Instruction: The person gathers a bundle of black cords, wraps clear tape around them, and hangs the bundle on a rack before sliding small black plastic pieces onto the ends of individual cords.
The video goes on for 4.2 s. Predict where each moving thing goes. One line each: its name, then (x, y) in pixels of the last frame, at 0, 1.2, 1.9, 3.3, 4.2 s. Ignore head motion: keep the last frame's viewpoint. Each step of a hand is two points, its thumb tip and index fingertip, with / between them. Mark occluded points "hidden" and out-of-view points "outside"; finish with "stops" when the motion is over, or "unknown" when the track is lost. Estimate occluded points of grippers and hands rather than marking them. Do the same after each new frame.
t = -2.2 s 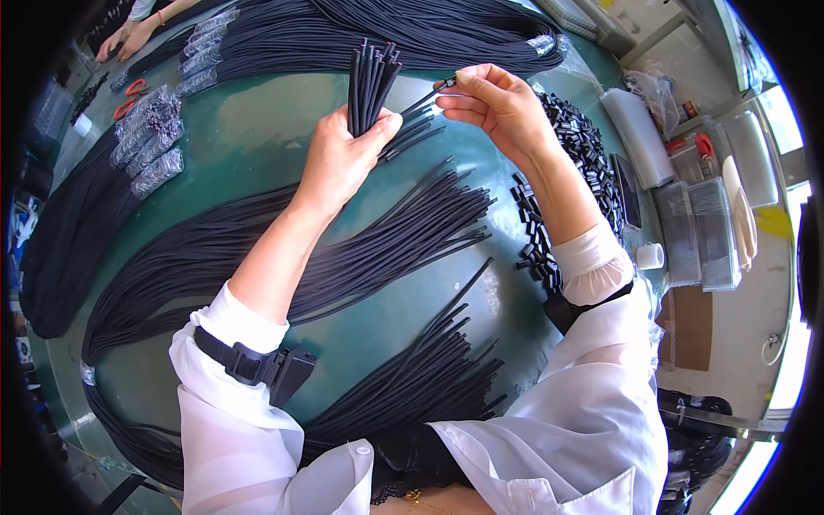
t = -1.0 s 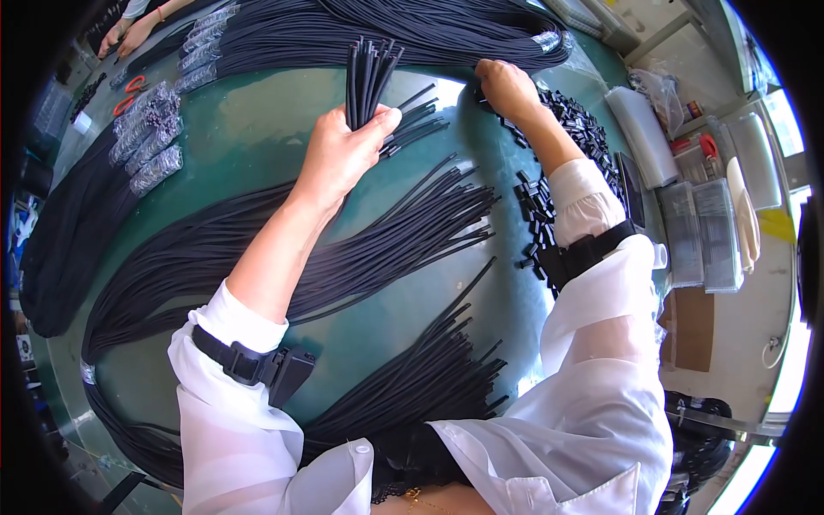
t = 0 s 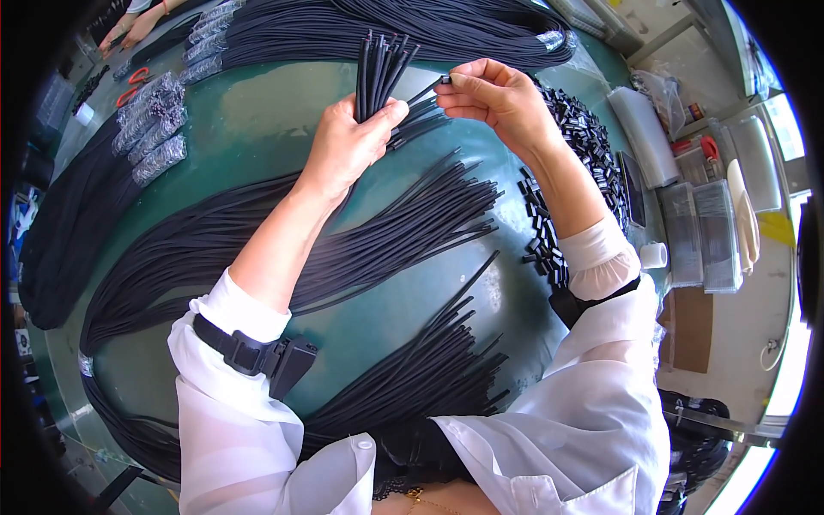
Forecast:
right hand: (459, 74)/(452, 76) (483, 98)/(478, 88) (472, 70)/(464, 71) (466, 59)/(458, 65) (486, 110)/(487, 100)

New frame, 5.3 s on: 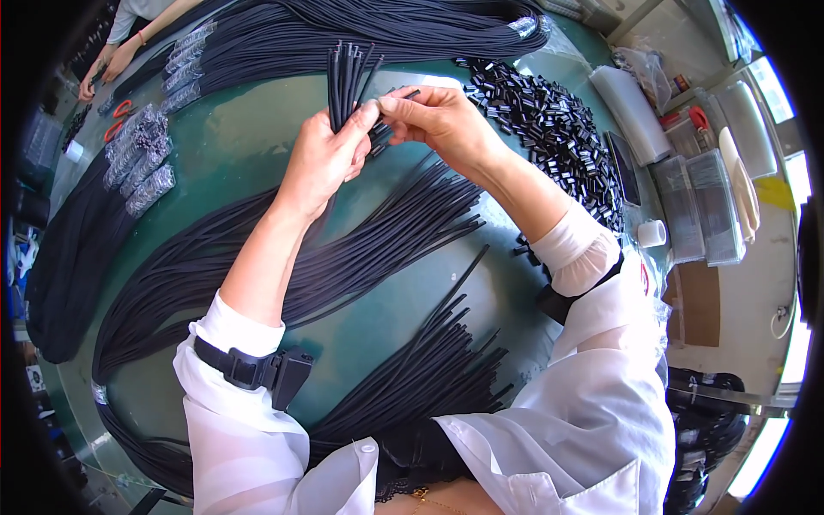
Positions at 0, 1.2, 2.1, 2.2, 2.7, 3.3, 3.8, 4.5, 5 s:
bundle of black cords: (345, 90) (354, 90) (338, 85) (336, 88) (332, 85) (350, 88) (319, 77) (333, 86) (353, 89)
small black plastic piece: hidden hidden (441, 72) (425, 74) (405, 81) (383, 103) hidden hidden hidden
small black plastic piece: hidden hidden hidden hidden hidden hidden hidden (431, 59) (400, 87)
left hand: (373, 103)/(371, 132) (379, 110)/(376, 125) (374, 108)/(370, 121) (371, 108)/(368, 119) (366, 103)/(364, 117) (374, 103)/(381, 122) (348, 84)/(355, 100) (370, 106)/(368, 121) (379, 107)/(381, 129)
right hand: (386, 104)/(381, 114) (405, 102)/(397, 98) (441, 83)/(439, 79) (429, 68)/(425, 68) (419, 69)/(416, 74) (389, 95)/(377, 101) (475, 67)/(478, 65) (445, 50)/(435, 54) (411, 78)/(404, 84)

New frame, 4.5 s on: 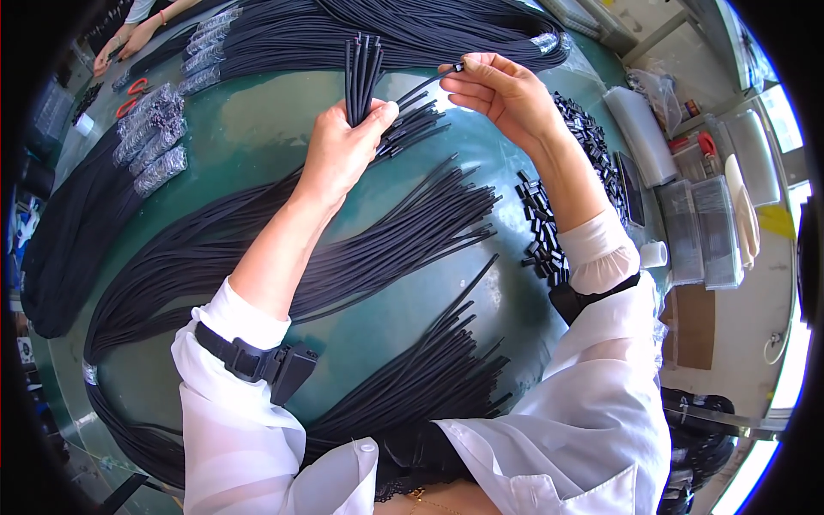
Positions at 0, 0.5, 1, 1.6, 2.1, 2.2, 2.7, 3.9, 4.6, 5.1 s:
bundle of black cords: (360, 84) (381, 88) (326, 63) (363, 85) (376, 88) (378, 88) (371, 87) (362, 84) (377, 91) (386, 91)
small black plastic piece: (458, 67) (427, 91) hidden hidden hidden hidden hidden hidden hidden hidden
small black plastic piece: hidden hidden hidden (462, 79) (451, 93) (451, 96) (444, 83) hidden hidden hidden
small black plastic piece: hidden hidden hidden hidden hidden hidden hidden (486, 75) (439, 96) (415, 118)
left hand: (396, 108)/(391, 122) (406, 109)/(404, 131) (374, 78)/(370, 95) (398, 105)/(400, 119) (408, 111)/(410, 124) (409, 113)/(409, 125) (401, 106)/(407, 121) (394, 106)/(395, 118) (405, 114)/(402, 128) (410, 113)/(407, 137)
right hand: (473, 60)/(462, 63) (439, 83)/(431, 89) (483, 73)/(476, 68) (468, 71)/(457, 73) (460, 92)/(446, 88) (459, 92)/(446, 88) (458, 74)/(446, 78) (493, 85)/(495, 83) (452, 81)/(450, 86) (420, 117)/(423, 121)

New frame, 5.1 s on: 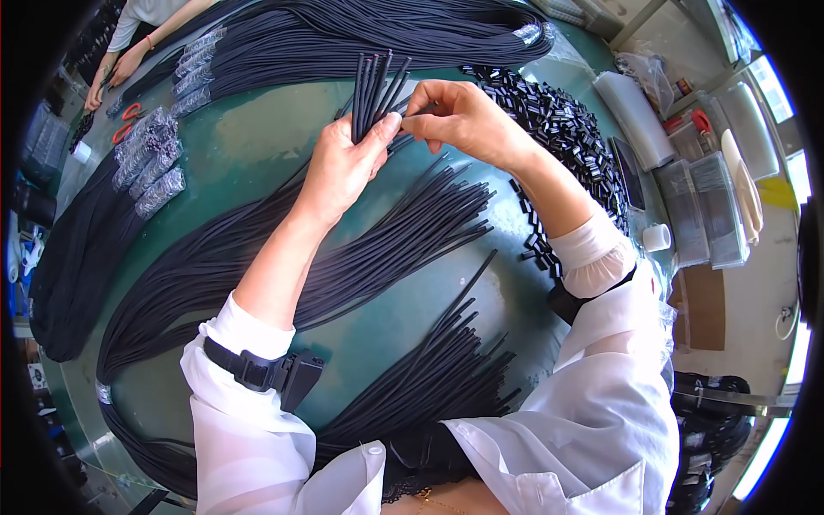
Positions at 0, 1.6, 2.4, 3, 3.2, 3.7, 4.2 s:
bundle of black cords: (371, 99) (351, 95) (364, 95) (341, 83) (344, 92) (343, 93) (369, 95)
small black plastic piece: hidden (423, 85) (417, 109) hidden hidden hidden hidden
small black plastic piece: hidden hidden hidden hidden hidden (434, 80) (386, 118)
left hand: (395, 118)/(396, 142) (383, 112)/(378, 127) (387, 113)/(378, 131) (369, 97)/(374, 112) (372, 104)/(378, 115) (379, 109)/(378, 117) (389, 120)/(390, 140)
right hand: (406, 121)/(409, 125) (435, 75)/(428, 76) (427, 99)/(424, 101) (455, 75)/(460, 76) (452, 71)/(459, 68) (440, 75)/(432, 79) (403, 118)/(396, 114)

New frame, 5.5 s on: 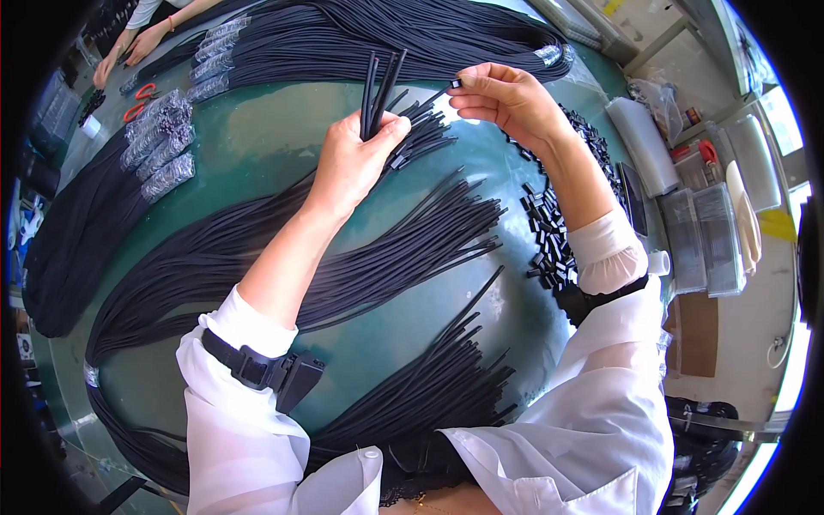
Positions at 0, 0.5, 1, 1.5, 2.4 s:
bundle of black cords: (376, 99) (387, 95) (370, 101) (377, 102) (395, 106)
small black plastic piece: hidden hidden (487, 100) (462, 96) (424, 127)
left hand: (408, 122)/(406, 128) (403, 114)/(401, 132) (399, 113)/(402, 125) (406, 120)/(407, 131) (414, 128)/(414, 151)
right hand: (467, 76)/(460, 81) (456, 105)/(447, 107) (485, 100)/(490, 94) (470, 93)/(459, 91) (428, 133)/(427, 128)

